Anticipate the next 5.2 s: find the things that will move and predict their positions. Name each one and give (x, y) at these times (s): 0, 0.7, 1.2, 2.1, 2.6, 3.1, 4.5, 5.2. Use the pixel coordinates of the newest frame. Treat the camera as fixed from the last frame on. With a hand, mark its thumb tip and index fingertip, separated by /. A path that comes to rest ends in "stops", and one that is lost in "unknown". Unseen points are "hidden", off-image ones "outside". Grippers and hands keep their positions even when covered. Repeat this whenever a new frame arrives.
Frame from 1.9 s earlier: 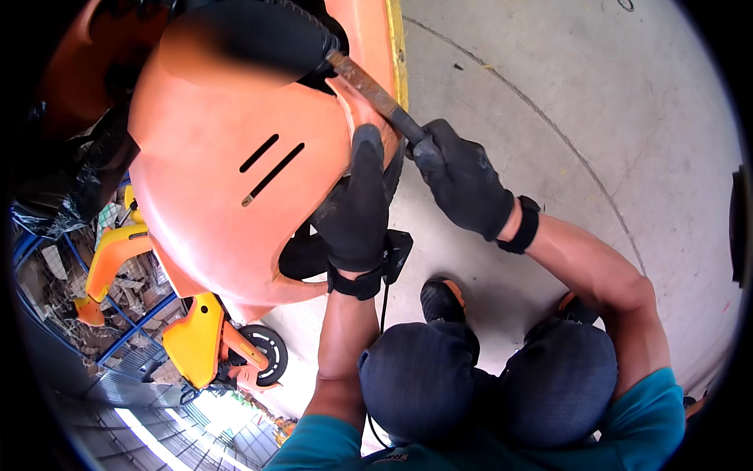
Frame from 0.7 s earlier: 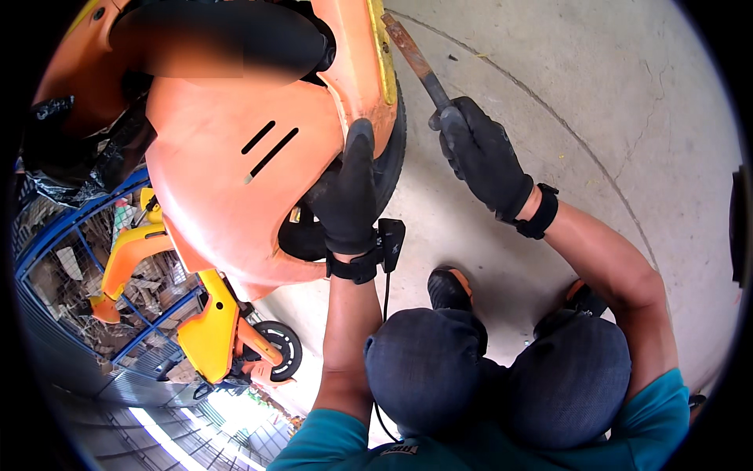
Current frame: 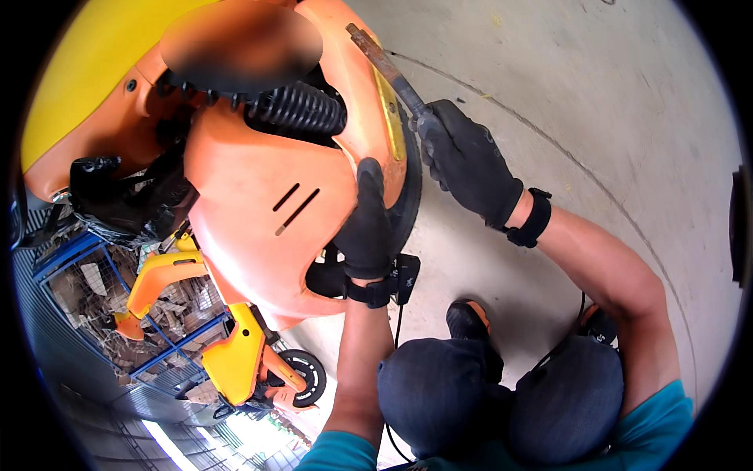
rusty metal bar: (424, 115) (432, 107) (477, 140) (487, 161) stops
orange side cover with yellow reflector: (362, 94) (363, 89) (348, 100) (344, 102) (343, 102) (347, 102) (363, 99) (365, 101)
left hand: (369, 169)/(340, 150) (368, 172)/(346, 154) (350, 181)/(337, 165) (345, 186)/(338, 174) (342, 189)/(344, 174) (351, 185)/(355, 173) (368, 173)/(352, 157) (390, 205)/(370, 195)
right hand: (426, 125)/(422, 133) (427, 115)/(424, 120) (476, 143)/(486, 146) (461, 136)/(461, 127) (415, 151)/(397, 110) (406, 154)/(408, 109) (439, 82)/(441, 76) (477, 133)/(481, 128)

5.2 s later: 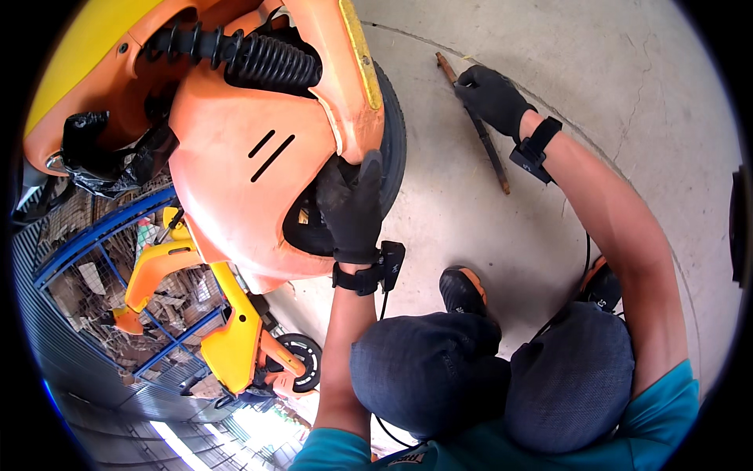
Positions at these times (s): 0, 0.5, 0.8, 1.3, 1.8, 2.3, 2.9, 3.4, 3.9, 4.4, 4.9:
orange side cover with yellow reflector: (342, 61) (345, 57) (346, 59) (345, 67) (341, 66) (343, 61) (347, 57) (368, 32) (398, 14) (390, 15) (381, 24)
left hand: (372, 160)/(351, 154) (346, 142)/(354, 157) (354, 143)/(339, 139) (346, 135)/(335, 133) (347, 137)/(331, 131) (350, 121)/(337, 113) (360, 126)/(342, 117) (368, 118)/(366, 118) (382, 114)/(369, 107) (376, 119)/(360, 114) (379, 131)/(351, 117)
right hand: (459, 92)/(464, 89) (456, 105)/(461, 101) (452, 109)/(458, 106) (464, 110)/(473, 94) (479, 128)/(482, 113) (483, 123)/(482, 115) (473, 124)/(479, 110) (318, 23)/(358, 7) outside outside outside

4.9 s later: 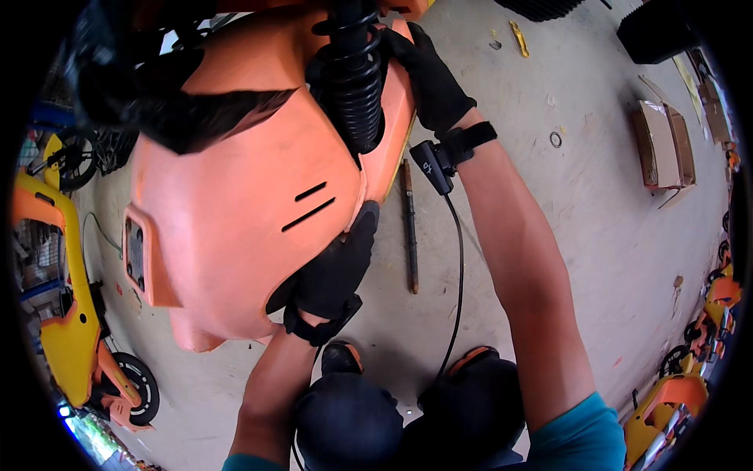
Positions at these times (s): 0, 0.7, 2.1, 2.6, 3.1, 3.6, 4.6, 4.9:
orange side cover with yellow reflector: (398, 112) (375, 119) (367, 127) (378, 134) (386, 132) (407, 145) (432, 136) (434, 139)
left hand: (368, 217)/(350, 191) (360, 214)/(333, 190) (347, 216)/(336, 218) (360, 228)/(353, 210) (377, 230)/(361, 219) (381, 218)/(348, 199) (373, 233)/(361, 223) (375, 237)/(364, 228)
right hand: (390, 39)/(388, 23) (380, 44)/(394, 36) (353, 93)/(385, 81) (371, 89)/(394, 78) (415, 157)/(415, 173) (431, 98)/(407, 111) (393, 65)/(383, 67) (395, 63)/(381, 60)

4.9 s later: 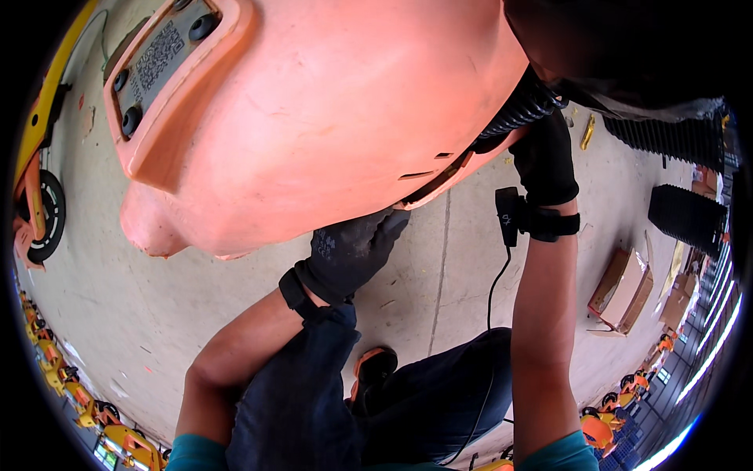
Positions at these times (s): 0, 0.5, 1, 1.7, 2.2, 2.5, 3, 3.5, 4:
orange side cover with yellow reflector: (485, 157) (490, 159) (491, 160) (512, 148) (507, 153) (507, 165) hidden hidden hidden
left hand: (405, 213)/(400, 197) (402, 211)/(401, 196) (401, 212)/(404, 195) (414, 214)/(406, 199) (393, 210)/(400, 201) (378, 217)/(391, 189) (381, 225)/(385, 195) (381, 227)/(396, 210) (365, 228)/(385, 201)
right hand: (536, 91)/(519, 73) (539, 93)/(523, 72) (537, 95)/(520, 78) (515, 114)/(515, 88) (544, 102)/(522, 79) (539, 103)/(530, 83) (517, 121)/(520, 99) (548, 122)/(546, 103) (536, 121)/(539, 100)

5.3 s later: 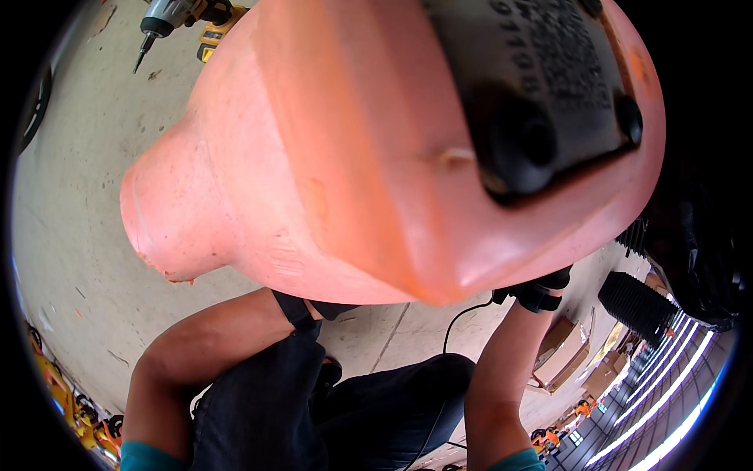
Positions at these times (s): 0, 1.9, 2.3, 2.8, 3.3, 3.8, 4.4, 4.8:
orange side cover with yellow reflector: hidden hidden hidden hidden hidden (502, 223) (512, 208) (511, 204)
left hand: (393, 279)/(405, 242) (400, 269)/(415, 242) (399, 273)/(416, 242) (397, 265)/(419, 241) (406, 272)/(422, 237) (436, 253)/(429, 217) (408, 233)/(413, 217) (418, 239)/(424, 220)
right hand: (544, 201)/(550, 185) (567, 202)/(557, 183) (570, 200)/(565, 185) (563, 203)/(563, 179) (560, 192)/(555, 170) (546, 209)/(529, 172) (477, 217)/(459, 178) (458, 221)/(453, 183)

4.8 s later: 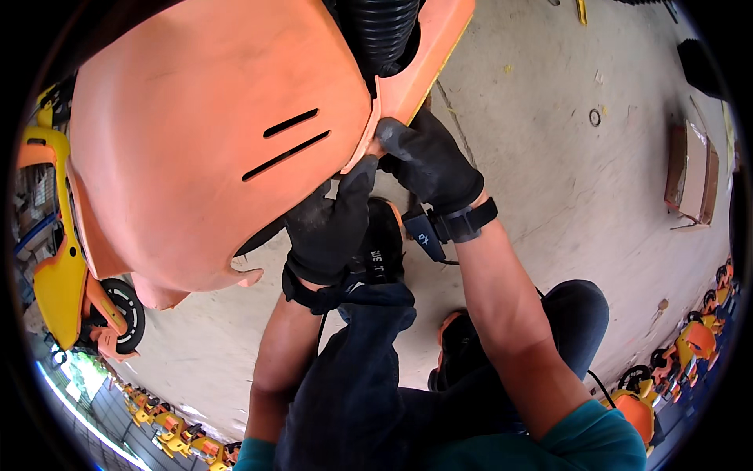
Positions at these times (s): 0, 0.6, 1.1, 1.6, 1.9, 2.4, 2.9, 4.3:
orange side cover with yellow reflector: (428, 57) (423, 58) (425, 55) (414, 58) (410, 55) (413, 52) (412, 48) (420, 48)
left hand: (369, 169)/(352, 152) (360, 171)/(370, 148) (356, 160)/(363, 138) (358, 160)/(344, 144) (358, 160)/(346, 142) (352, 148)/(329, 119) (358, 139)/(335, 113) (369, 141)/(350, 112)
right hand: (381, 124)/(369, 95) (377, 124)/(374, 86) (375, 124)/(374, 89) (416, 87)/(372, 75) (413, 88)/(372, 77) (399, 81)/(364, 72) (402, 77)/(368, 73) (431, 54)/(397, 34)

